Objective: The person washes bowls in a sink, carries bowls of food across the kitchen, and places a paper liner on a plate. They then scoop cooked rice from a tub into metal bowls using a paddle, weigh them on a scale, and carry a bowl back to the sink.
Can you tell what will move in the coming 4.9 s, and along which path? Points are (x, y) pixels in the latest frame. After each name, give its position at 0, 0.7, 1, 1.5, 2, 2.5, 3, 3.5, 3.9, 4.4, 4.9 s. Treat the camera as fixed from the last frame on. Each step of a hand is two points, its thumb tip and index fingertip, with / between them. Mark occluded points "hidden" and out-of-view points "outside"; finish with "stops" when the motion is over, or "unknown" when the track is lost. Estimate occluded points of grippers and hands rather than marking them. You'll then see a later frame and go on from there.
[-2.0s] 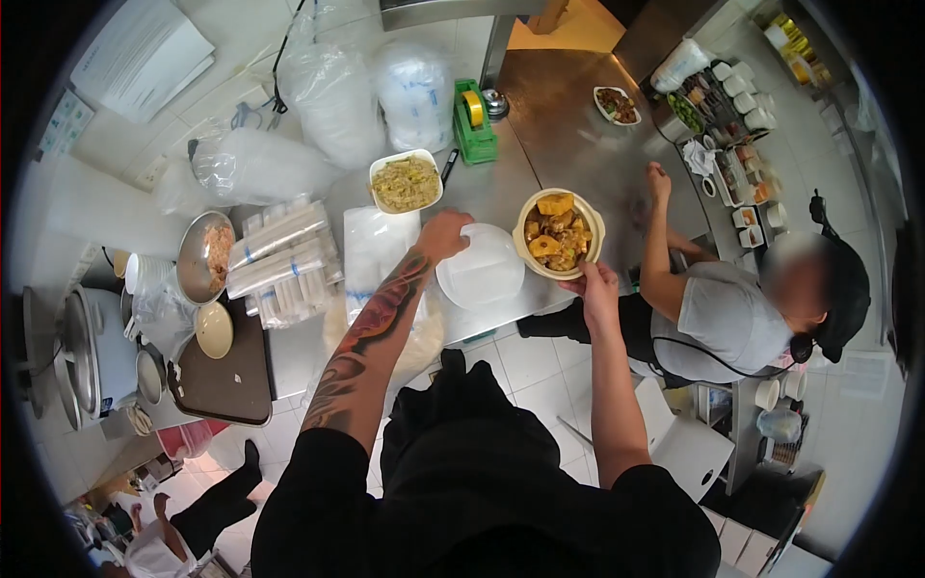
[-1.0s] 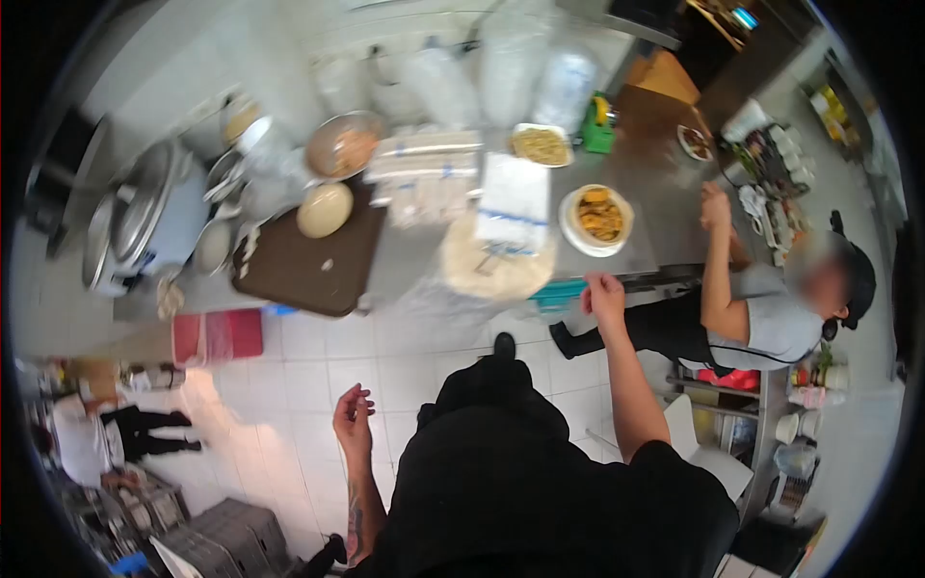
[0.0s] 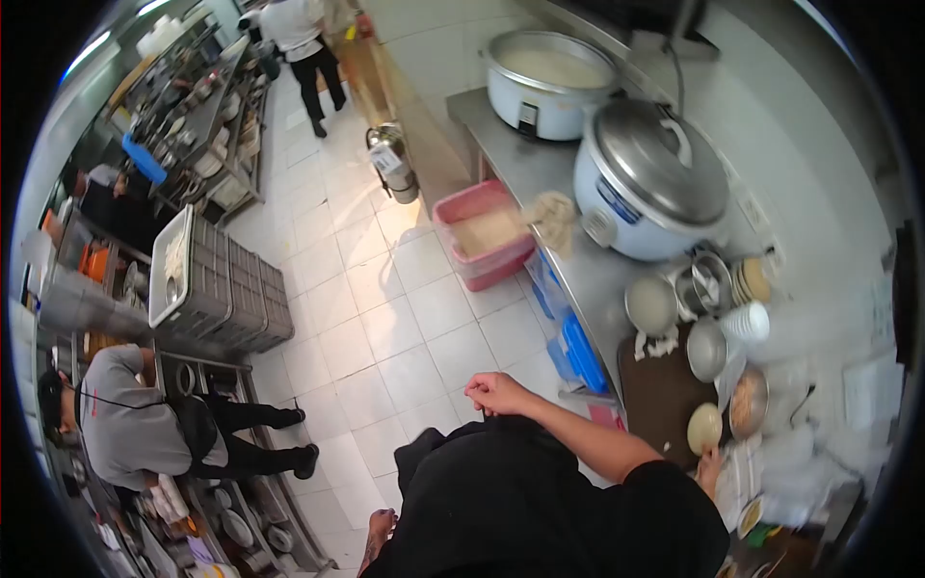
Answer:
small metal bowl: hidden (174, 296) (174, 296) (174, 296) (174, 296) (174, 296) (176, 302) (175, 305) (163, 285) (159, 260) (163, 272)
left hand: (394, 507)/(396, 510) (319, 366)/(321, 371) (253, 232)/(254, 234) (329, 330)/(330, 343) (271, 265)/(273, 266) (257, 259)/(258, 260) (176, 302)/(182, 315) (181, 302)/(183, 311) (164, 292)/(162, 303) (155, 269)/(157, 274) (162, 280)/(162, 287)
right hand: (467, 388)/(467, 390) (488, 299)/(490, 305) (475, 263)/(471, 265) (336, 148)/(340, 149) (304, 160)/(302, 164) (293, 178)/(295, 180) (175, 220)/(175, 222) (176, 226)/(178, 228) (171, 250)/(173, 250) (168, 225)/(171, 226) (173, 250)/(176, 249)

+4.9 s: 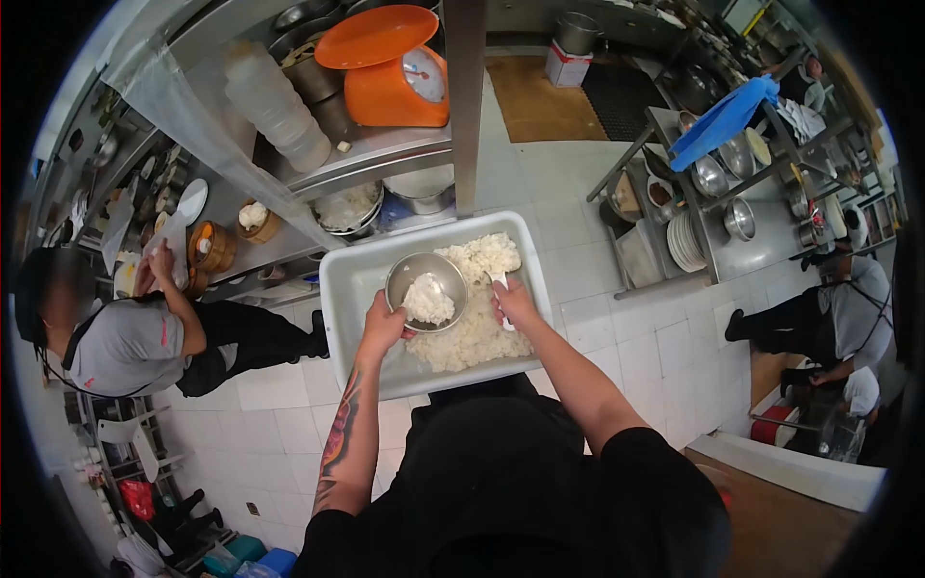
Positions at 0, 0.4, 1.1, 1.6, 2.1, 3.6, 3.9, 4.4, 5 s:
white rice paddle: (502, 289) (471, 290) (483, 293) (502, 282) (466, 309) (512, 321) (510, 322) (515, 318) (487, 280)
small metal bowl: (426, 292) (449, 284) (408, 291) (424, 288) (443, 289) (374, 19) (370, 22) (371, 20) (336, 132)
left hand: (401, 306)/(398, 289) (428, 296)/(417, 262) (389, 315)/(380, 289) (404, 309)/(389, 271) (429, 307)/(413, 273) (333, 26)/(340, 27) (332, 27)/(340, 28) (343, 26)/(352, 30) (296, 186)/(302, 152)
right hand: (494, 280)/(495, 288) (488, 324)/(489, 291) (484, 284)/(478, 289) (506, 289)/(502, 279) (496, 346)/(483, 312) (529, 335)/(514, 324) (525, 340)/(510, 329) (527, 333)/(514, 325) (492, 280)/(487, 286)

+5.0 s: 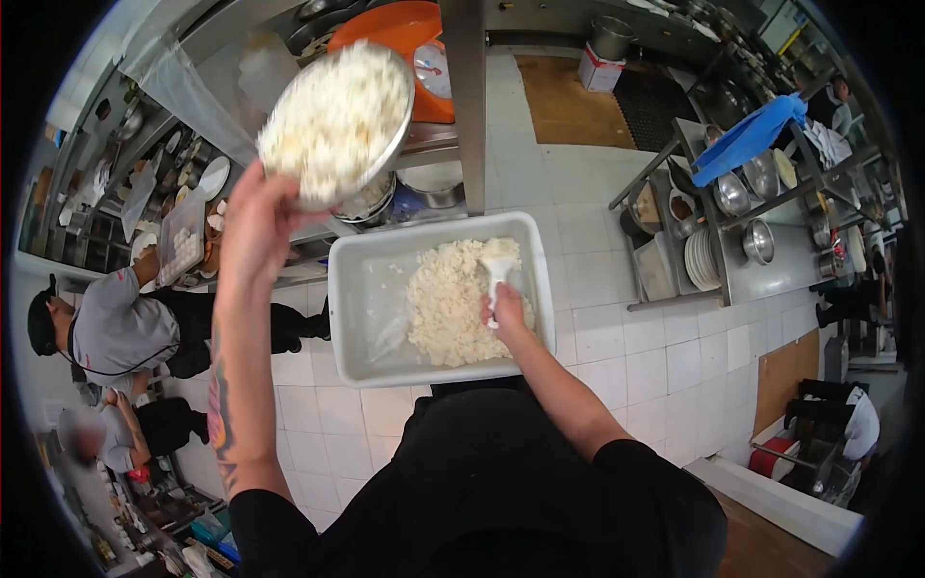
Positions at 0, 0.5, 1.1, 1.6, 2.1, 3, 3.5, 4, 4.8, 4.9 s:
white rice paddle: (496, 279) (498, 287) (427, 297) (386, 276) (419, 298) (491, 319) (502, 322) (505, 319) (503, 310) (487, 303)
small metal bowl: (337, 126) (414, 283) (394, 323) (347, 359) (336, 321) (310, 307) stops
wide metal bowl of rice: (367, 199) (367, 199) (367, 199) (367, 199) (367, 199) (367, 199) (367, 199) (367, 199) (388, 253) (395, 266)
left hand: (295, 176)/(305, 143) (404, 303)/(390, 271) (401, 337)/(386, 306) (358, 388)/(344, 359) (352, 350)/(340, 326) (359, 192)/(356, 170) (383, 347)/(390, 337) (372, 248)/(377, 251) (369, 286)/(374, 275) (377, 300)/(381, 288)
right hand: (498, 280)/(493, 285) (504, 315)/(503, 293) (470, 344)/(448, 316) (400, 281)/(396, 268) (439, 314)/(435, 303) (519, 362)/(515, 337) (522, 361)/(520, 337) (519, 355)/(516, 332) (521, 337)/(521, 322) (500, 315)/(498, 299)

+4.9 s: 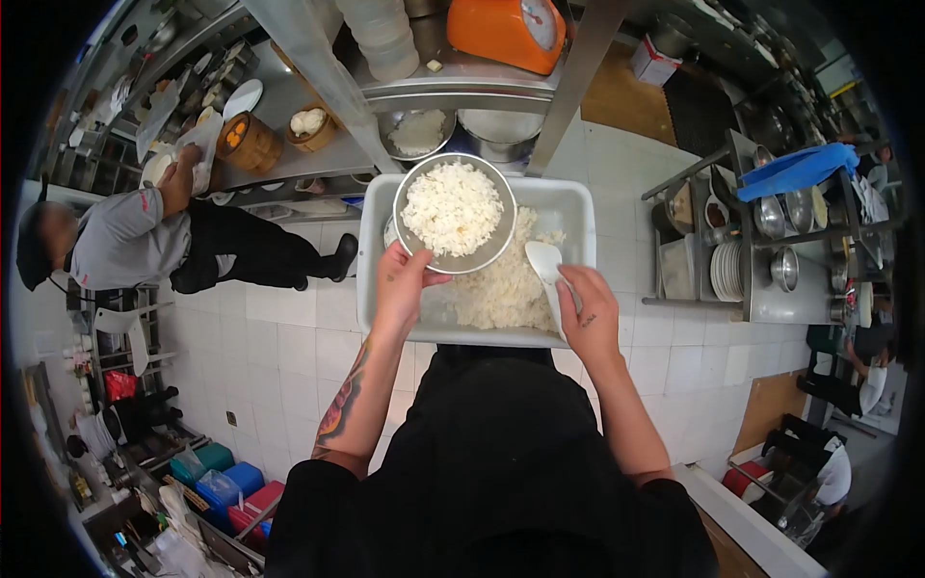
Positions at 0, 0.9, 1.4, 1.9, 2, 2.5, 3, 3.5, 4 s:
wide metal bowl of rice: (454, 212) (481, 259) (481, 273) (424, 158) (424, 138) (425, 134) (480, 217) (533, 284) (541, 295)
left hand: (428, 246)/(434, 234) (457, 290)/(459, 283) (461, 304)/(464, 297) (417, 184)/(420, 182) (413, 155)/(418, 155) (423, 151)/(431, 157) (454, 245)/(461, 243) (432, 128)/(427, 105) (424, 135)/(419, 116)
right hand: (562, 284)/(562, 267) (529, 280)/(511, 259) (499, 282)/(494, 274) (533, 318)/(531, 314) (537, 326)/(536, 322) (558, 334)/(556, 331) (545, 274)/(543, 259) (552, 298)/(550, 289) (557, 309)/(553, 298)

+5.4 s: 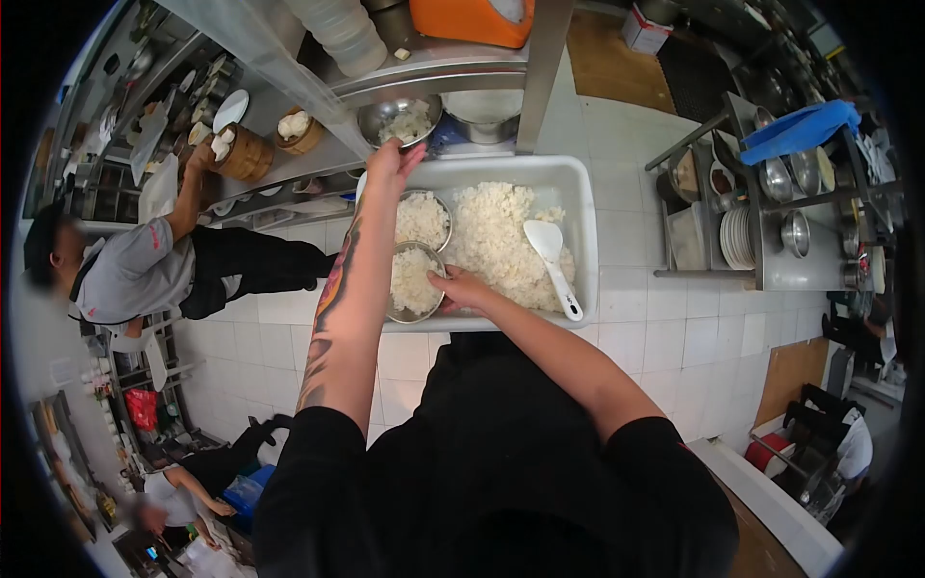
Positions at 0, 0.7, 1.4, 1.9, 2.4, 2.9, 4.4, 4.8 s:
white rice paddle: (551, 260) (571, 281) (547, 236) (515, 234) (550, 246) (556, 260) (543, 271) (556, 220)
wide metal bowl of rice: (400, 120) (441, 217) (456, 222) (495, 220) (428, 107) outside outside (396, 75)
left hand: (398, 136)/(405, 137) (414, 236)/(420, 231) (433, 244)/(437, 245) (473, 232)/(470, 242) (373, 140)/(390, 139) outside outside (320, 112)/(339, 110)
right hand: (431, 273)/(432, 274) (592, 303)/(583, 292) (542, 222)/(540, 222) (529, 279)/(534, 247) (549, 284)/(552, 257) (556, 298)/(558, 273) (551, 309)/(550, 281) (561, 245)/(563, 227)

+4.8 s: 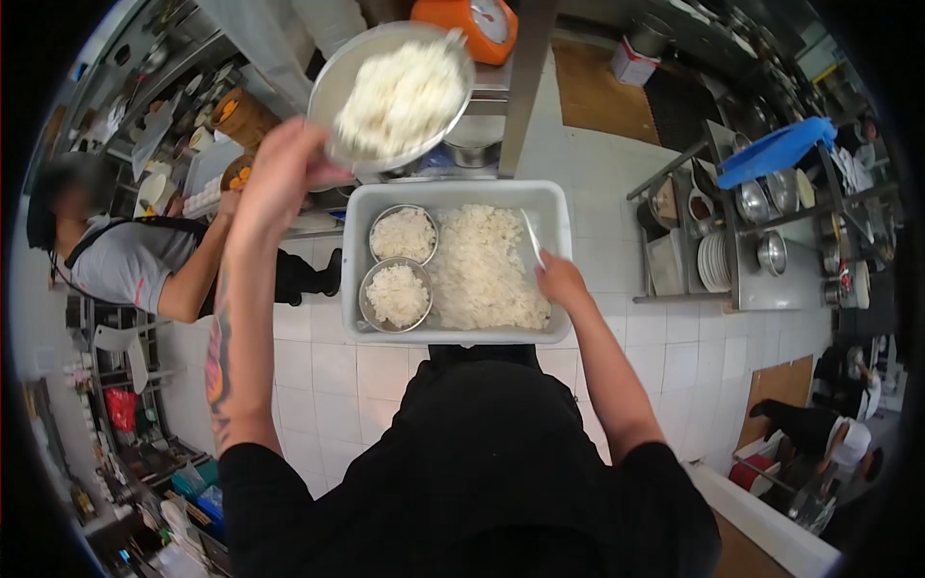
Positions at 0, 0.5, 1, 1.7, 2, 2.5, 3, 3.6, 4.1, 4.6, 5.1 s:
white rice paddle: (533, 240) (499, 230) (433, 251) (568, 268) (559, 263) (577, 251) (579, 247) (585, 268) (612, 274) (591, 268) (582, 262)
wide metal bowl of rice: (393, 95) (356, 291) (329, 296) (502, 274) (482, 278) (487, 262) (484, 261) (487, 282) (534, 382) (575, 391) (554, 402)
left hand: (325, 122)/(342, 122) (326, 316)/(330, 319) (309, 322)/(306, 331) (371, 288)/(365, 277) (440, 290)/(441, 271) (466, 292)/(488, 275) (437, 285)/(450, 264) (448, 276)/(443, 276) (436, 346)/(471, 302) (461, 385)/(489, 314) (465, 440)/(452, 318)
right hand: (538, 265)/(541, 248) (518, 245)/(516, 241) (432, 292)/(437, 290) (535, 292)/(536, 286) (519, 295)/(519, 288) (526, 286)/(530, 273) (526, 286)/(529, 274) (535, 310)/(535, 298) (597, 294)/(579, 306) (576, 288)/(558, 298) (569, 285)/(553, 295)

